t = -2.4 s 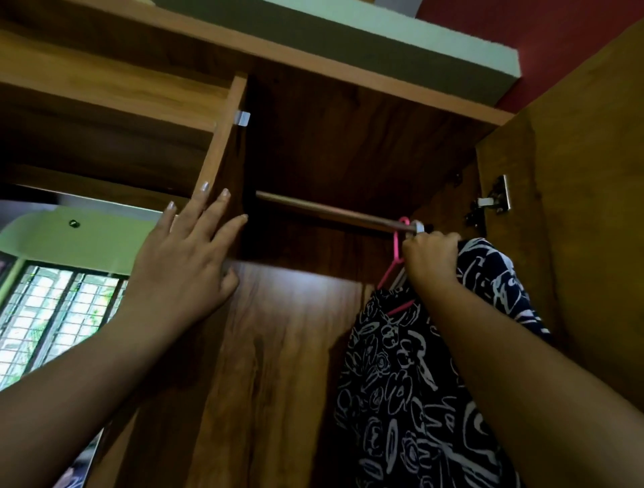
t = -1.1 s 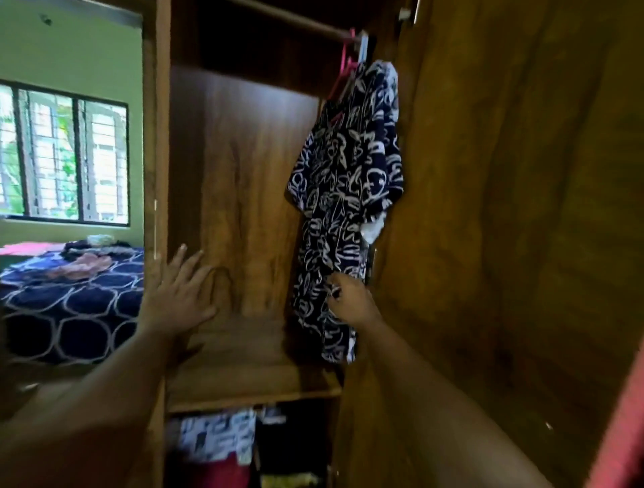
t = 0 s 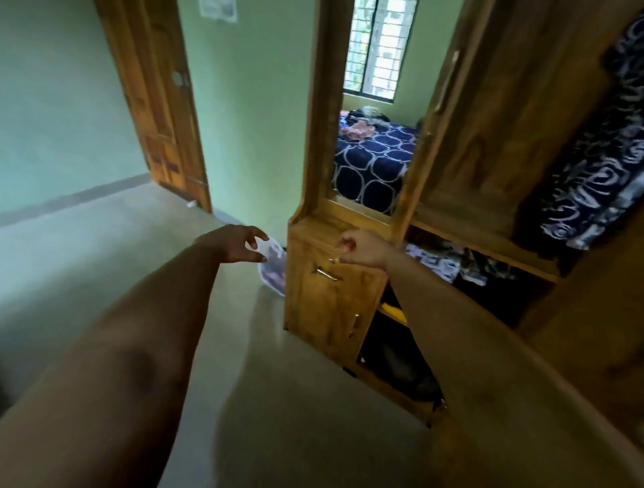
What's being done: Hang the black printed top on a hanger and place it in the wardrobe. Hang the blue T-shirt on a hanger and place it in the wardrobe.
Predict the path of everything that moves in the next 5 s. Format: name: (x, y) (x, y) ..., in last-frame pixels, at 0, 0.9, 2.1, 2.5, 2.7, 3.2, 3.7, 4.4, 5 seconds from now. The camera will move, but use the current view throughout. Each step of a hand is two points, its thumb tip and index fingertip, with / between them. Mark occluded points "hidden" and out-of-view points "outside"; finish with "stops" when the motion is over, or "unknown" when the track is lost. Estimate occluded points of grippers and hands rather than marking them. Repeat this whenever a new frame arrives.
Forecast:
left hand: (265, 260)/(266, 239) outside outside outside outside outside outside outside outside
right hand: (337, 260)/(338, 247) (29, 237)/(32, 224) outside outside outside outside outside outside outside

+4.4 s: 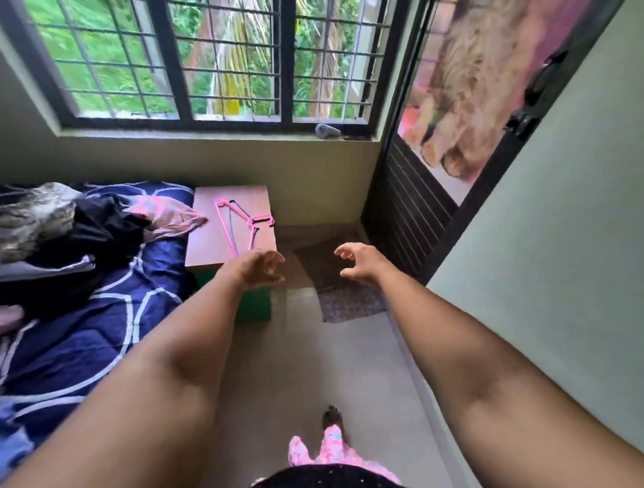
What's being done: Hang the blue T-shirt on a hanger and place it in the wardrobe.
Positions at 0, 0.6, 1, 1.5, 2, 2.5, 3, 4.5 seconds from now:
blue T-shirt: (12, 443) (12, 443) (12, 443) (12, 443) (12, 443) (12, 443) outside (98, 294)
left hand: (282, 280)/(282, 262) (188, 269)/(178, 259) (122, 318)/(103, 315) (24, 360)/outside outside outside (15, 487)/outside (91, 333)/(91, 346)
right hand: (342, 273)/(335, 255) (238, 224)/(223, 214) (167, 259)/(145, 258) (68, 285)/(44, 286) outside outside outside (96, 225)/(86, 234)

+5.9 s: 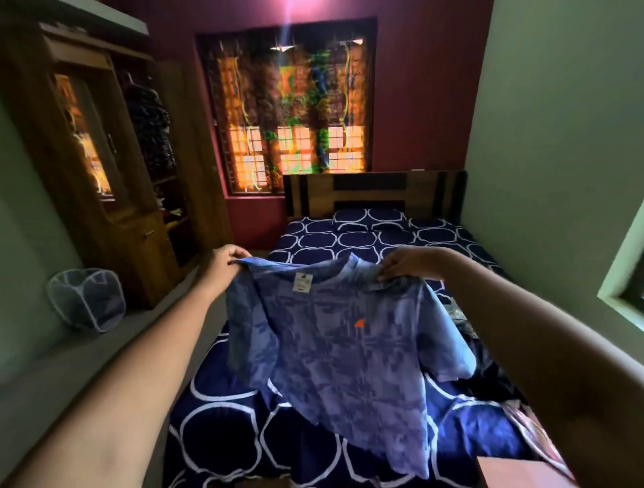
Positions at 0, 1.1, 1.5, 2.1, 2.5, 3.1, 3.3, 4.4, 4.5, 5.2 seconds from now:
blue T-shirt: (347, 352) (317, 367) (336, 402) (336, 427) (345, 379) (343, 399) (364, 353) stops
left hand: (233, 267)/(243, 258) (211, 281)/(208, 285) (259, 336)/(262, 341) (273, 319)/(269, 323) (291, 293)/(288, 296) (313, 308)/(307, 305) (324, 315)/(322, 305) (489, 423)/(497, 417) (509, 439)/(515, 433) outside
right hand: (377, 275)/(380, 279) (392, 260)/(395, 258) (429, 353)/(424, 354) (415, 329)/(420, 330) (401, 297)/(395, 302) (377, 313)/(386, 296) (376, 316)/(386, 298) (581, 471)/(581, 463) outside outside

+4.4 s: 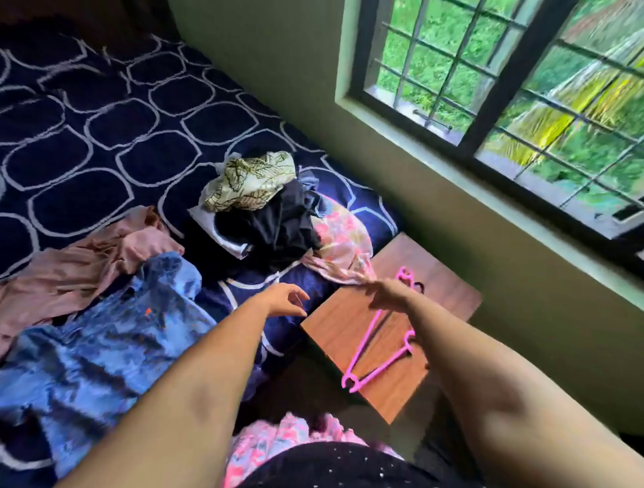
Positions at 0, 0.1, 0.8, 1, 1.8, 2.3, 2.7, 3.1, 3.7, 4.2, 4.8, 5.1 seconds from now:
bright pink hanger: (384, 337) (384, 337) (384, 337) (384, 337) (396, 340) (424, 301) (389, 277) (307, 277) (192, 310) (168, 279) (164, 300) (175, 305)
left hand: (303, 318)/(307, 303) (322, 320)/(325, 306) (364, 322)/(368, 316) (362, 323)/(366, 319) (350, 314)/(355, 309) (345, 308)/(348, 300) (306, 326)/(310, 314) (216, 359)/(215, 346) (36, 430)/(31, 417) (29, 394)/(26, 383) (41, 354)/(48, 345) (48, 339)/(65, 316)
right hand: (375, 309)/(372, 296) (394, 312)/(393, 301) (429, 350)/(429, 349) (415, 353)/(413, 355) (416, 346)/(419, 351) (471, 304)/(466, 301) (433, 271)/(426, 272) (333, 261)/(335, 259) (179, 297)/(181, 293) (159, 272)/(149, 266) (165, 287)/(158, 286) (180, 293)/(171, 291)

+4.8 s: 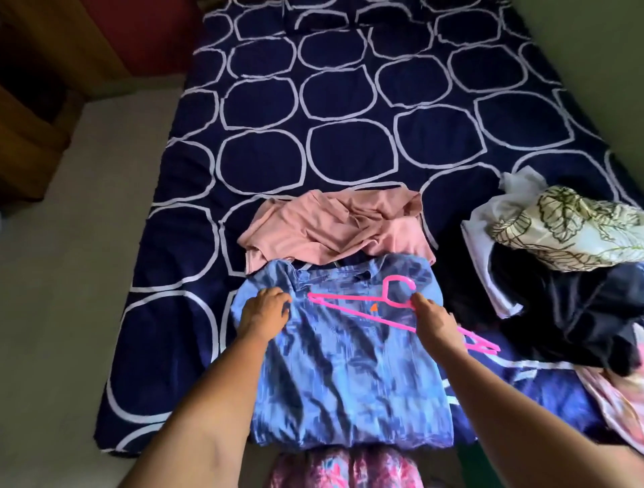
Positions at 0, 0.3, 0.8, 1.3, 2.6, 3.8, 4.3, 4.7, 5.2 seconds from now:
blue T-shirt: (347, 357) (347, 357) (349, 345) (346, 355) (386, 426) (404, 487) (360, 459) (407, 452) (422, 467)
bright pink hanger: (397, 314) (397, 319) (398, 310) (412, 294) (463, 317) (396, 321) (357, 285) (338, 242) (307, 213)
left hand: (287, 305)/(291, 296) (286, 283)/(303, 267) (304, 269)/(309, 260) (307, 261)/(298, 262) (353, 302)/(353, 291) (383, 307)/(384, 296) (364, 263)/(360, 264) (319, 210)/(313, 207) (272, 181)/(254, 171)
right hand: (425, 316)/(414, 307) (423, 323)/(418, 317) (431, 322)/(426, 316) (448, 301)/(443, 296) (507, 315)/(506, 314) (403, 288)/(400, 284) (413, 256)/(417, 228) (483, 243)/(466, 236) (503, 246)/(495, 250)

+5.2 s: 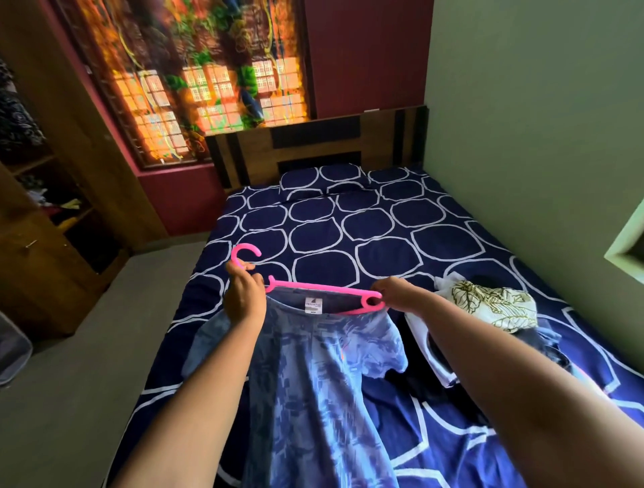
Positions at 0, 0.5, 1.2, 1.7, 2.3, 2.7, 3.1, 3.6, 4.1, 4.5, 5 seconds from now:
blue T-shirt: (307, 392) (313, 389) (249, 398) (273, 389) (260, 370) (275, 358) (274, 353) (313, 342) (346, 307) (358, 290) (375, 287)
bright pink hanger: (270, 294) (269, 289) (237, 295) (274, 286) (224, 264) (222, 254) (252, 251) (274, 235) (296, 192) (321, 172) (338, 171)
left hand: (249, 274)/(241, 271) (249, 271)/(244, 264) (214, 268)/(200, 261) (260, 239)/(258, 229) (199, 222)/(198, 211) (189, 230)/(173, 208) (220, 219)/(219, 204) (240, 206)/(235, 192) (257, 221)/(257, 209) (262, 212)/(254, 211) (298, 194)/(298, 191)
right hand: (382, 304)/(376, 306) (388, 292)/(387, 298) (418, 278)/(408, 279) (318, 296)/(308, 289) (331, 298)/(328, 294) (335, 280)/(332, 280) (348, 250)/(348, 256) (339, 236)/(321, 231) (376, 182)/(364, 171) (410, 171)/(398, 146) (426, 171)/(418, 148)

